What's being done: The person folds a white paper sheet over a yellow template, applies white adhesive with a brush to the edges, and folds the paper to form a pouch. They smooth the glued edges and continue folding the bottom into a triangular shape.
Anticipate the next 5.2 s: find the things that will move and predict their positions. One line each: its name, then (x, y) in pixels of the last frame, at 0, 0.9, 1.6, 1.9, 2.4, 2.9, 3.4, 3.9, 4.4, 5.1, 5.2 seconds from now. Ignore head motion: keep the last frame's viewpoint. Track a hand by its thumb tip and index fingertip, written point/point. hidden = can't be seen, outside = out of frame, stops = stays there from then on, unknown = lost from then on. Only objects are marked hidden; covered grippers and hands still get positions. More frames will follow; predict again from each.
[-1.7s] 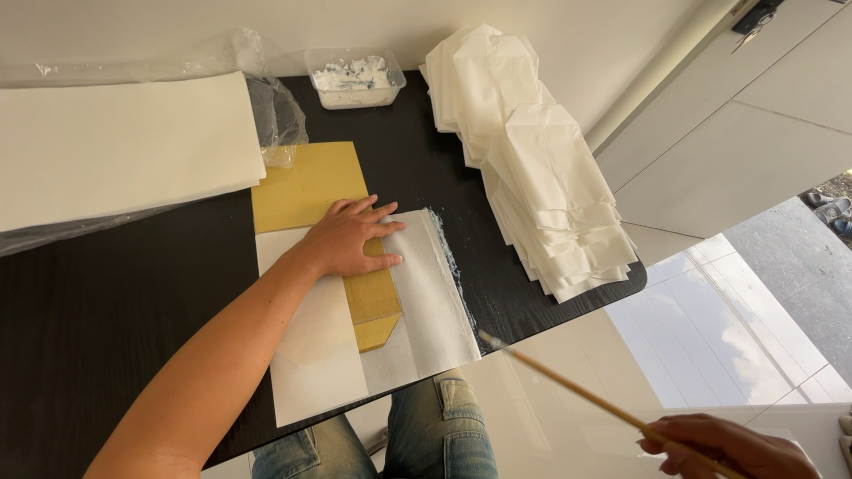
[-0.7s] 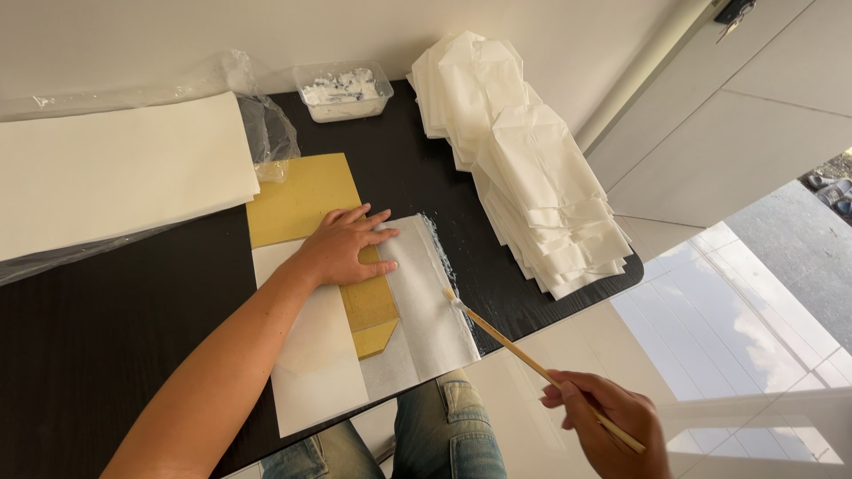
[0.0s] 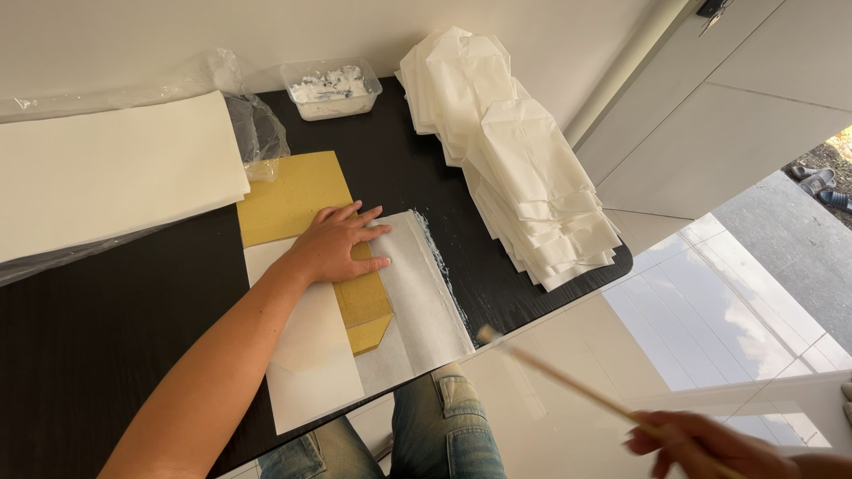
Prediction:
wooden glue brush: (615, 408) (473, 281) (566, 410) (608, 418) (525, 328) (563, 399) (617, 380) (556, 374) (623, 431) (577, 415) (593, 357)
right hand: (664, 425)/(640, 416) (487, 309)/(477, 291) (586, 438)/(569, 426) (631, 447)/(612, 429) (550, 340)/(529, 331) (589, 404)/(567, 405) (656, 394)/(632, 391) (585, 378)/(564, 382) (660, 436)/(632, 434) (621, 392)/(606, 398) (608, 351)/(598, 354)

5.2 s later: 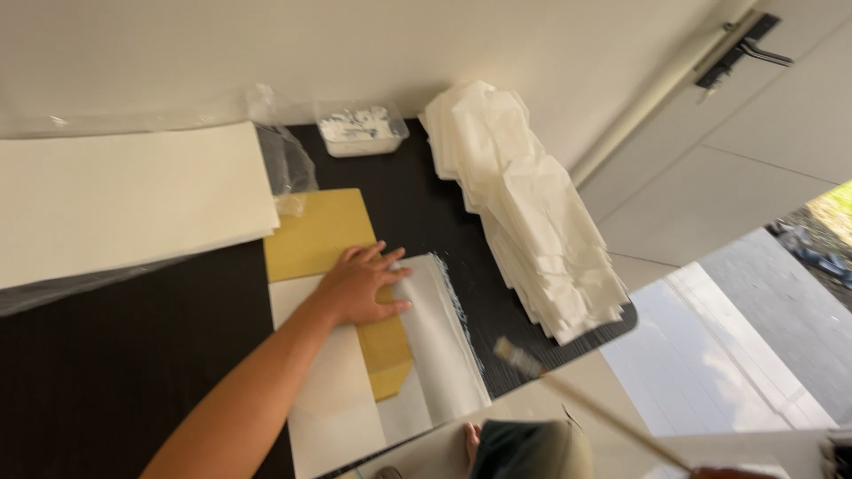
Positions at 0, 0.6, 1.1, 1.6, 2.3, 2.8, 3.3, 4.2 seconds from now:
wooden glue brush: (612, 420) (401, 119) (372, 121) (382, 114) (508, 209) (485, 209) (406, 134) (564, 442)
white paper sheet: (377, 363) (372, 326) (366, 315) (362, 311) (376, 352) (377, 362) (368, 333) (375, 365)
right hand: (628, 415)/(617, 418) (398, 122)/(394, 119) (377, 126)/(372, 123) (388, 116)/(385, 118) (543, 219)/(535, 222) (498, 220)/(493, 213) (416, 131)/(410, 131) (599, 478)/(586, 456)

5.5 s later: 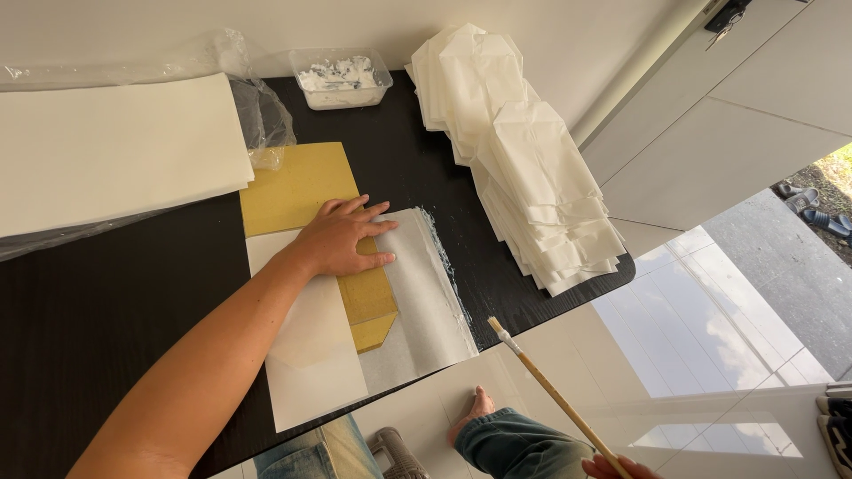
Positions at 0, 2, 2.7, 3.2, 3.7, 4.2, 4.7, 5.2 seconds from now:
wooden glue brush: (570, 411) (578, 409) (583, 412) (560, 433) (555, 403) (577, 421) (509, 335) (539, 404)
right hand: (604, 458)/(592, 436) (613, 434)/(592, 426) (644, 465)/(622, 449) (606, 464)/(591, 452) (589, 420)/(570, 412) (645, 464)/(623, 445) (528, 346)/(508, 340) (574, 422)/(554, 414)

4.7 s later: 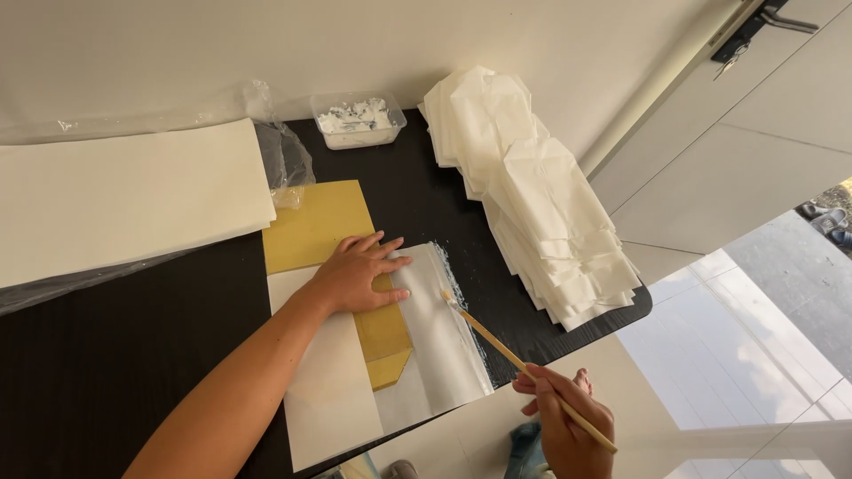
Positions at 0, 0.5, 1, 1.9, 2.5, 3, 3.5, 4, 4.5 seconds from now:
wooden glue brush: (528, 371) (561, 442) (609, 463) (523, 357) (575, 460) (603, 397) (496, 308) (543, 370) (585, 456)
right hand: (548, 383)/(527, 376) (598, 463)/(576, 454) outside (539, 367)/(520, 355) outside/(599, 476) (621, 420)/(595, 395) (510, 321)/(498, 306) (556, 378)/(538, 368) (615, 470)/(592, 463)

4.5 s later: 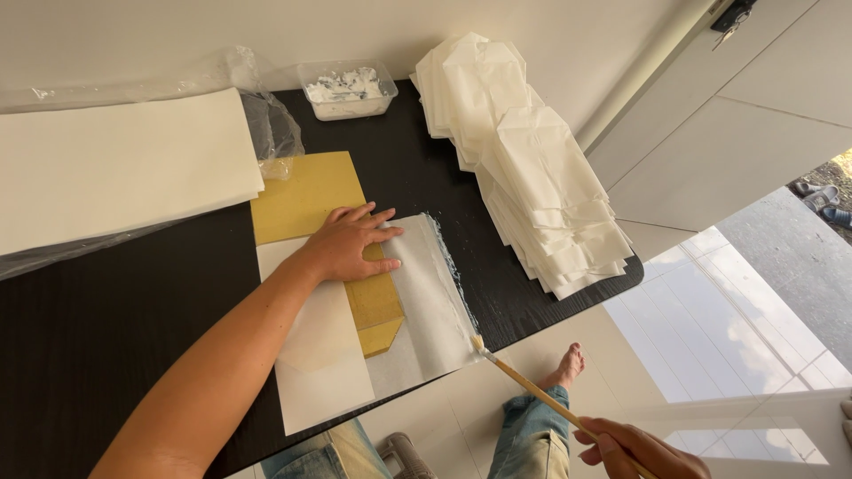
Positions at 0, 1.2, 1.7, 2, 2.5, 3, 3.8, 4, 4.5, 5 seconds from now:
wooden glue brush: (572, 418) (494, 287) (565, 391) (580, 437) (627, 318) (403, 99) (382, 101) stops
white paper sheet: (370, 321) (372, 320) (370, 318) (368, 318) (376, 321) (367, 300) (377, 317) (378, 321) stops
left hand: (398, 263)/(403, 232) (400, 263)/(405, 232) (399, 262)/(404, 231) (398, 262)/(404, 231) (400, 257)/(406, 220) (400, 260)/(403, 217) (401, 253)/(391, 219) (400, 251)/(390, 221) (400, 246)/(392, 222) (390, 236)/(390, 206)
right hand: (602, 431)/(579, 425) (506, 301)/(492, 286) (581, 398)/(555, 391) (605, 451)/(580, 448) (656, 308)/(631, 300) (424, 91)/(406, 98) (404, 226)/(398, 210) (395, 235)/(391, 216) (394, 234)/(398, 225) (405, 230)/(402, 216)

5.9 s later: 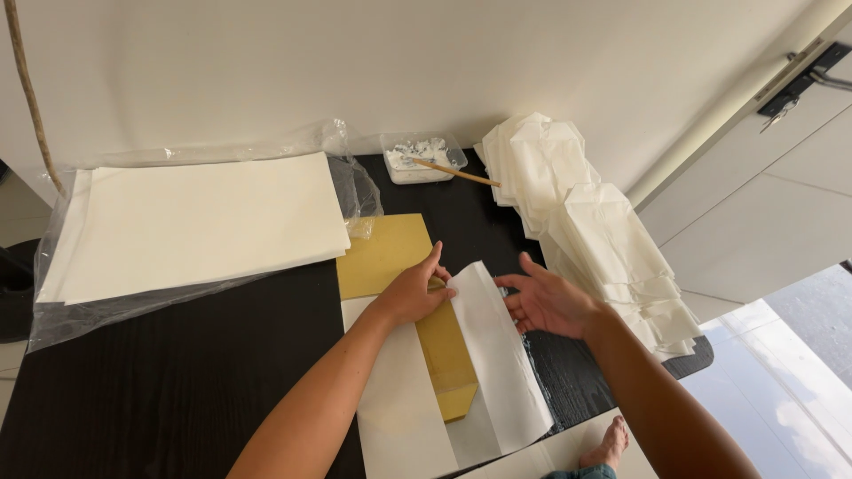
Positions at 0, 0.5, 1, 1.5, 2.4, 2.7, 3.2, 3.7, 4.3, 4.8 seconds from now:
white paper sheet: (441, 379) (437, 383) (450, 390) (430, 391) (426, 395) (427, 391) stops
left hand: (452, 295)/(439, 247) (452, 272)/(434, 225) (403, 417)/(387, 331) (422, 436)/(400, 322) (424, 447)/(420, 326) (424, 447)/(418, 326) (441, 410)/(418, 324) (434, 379)/(414, 322) (444, 412)/(418, 324) (445, 416)/(404, 308)
right hand: (520, 253)/(480, 288) (559, 323)/(507, 313) (558, 339)/(510, 321) (539, 333)/(488, 308) (479, 363)/(447, 339) (453, 441)/(451, 387) outside/(440, 452) outside/(429, 427) (456, 451)/(442, 391) (432, 404)/(425, 344)

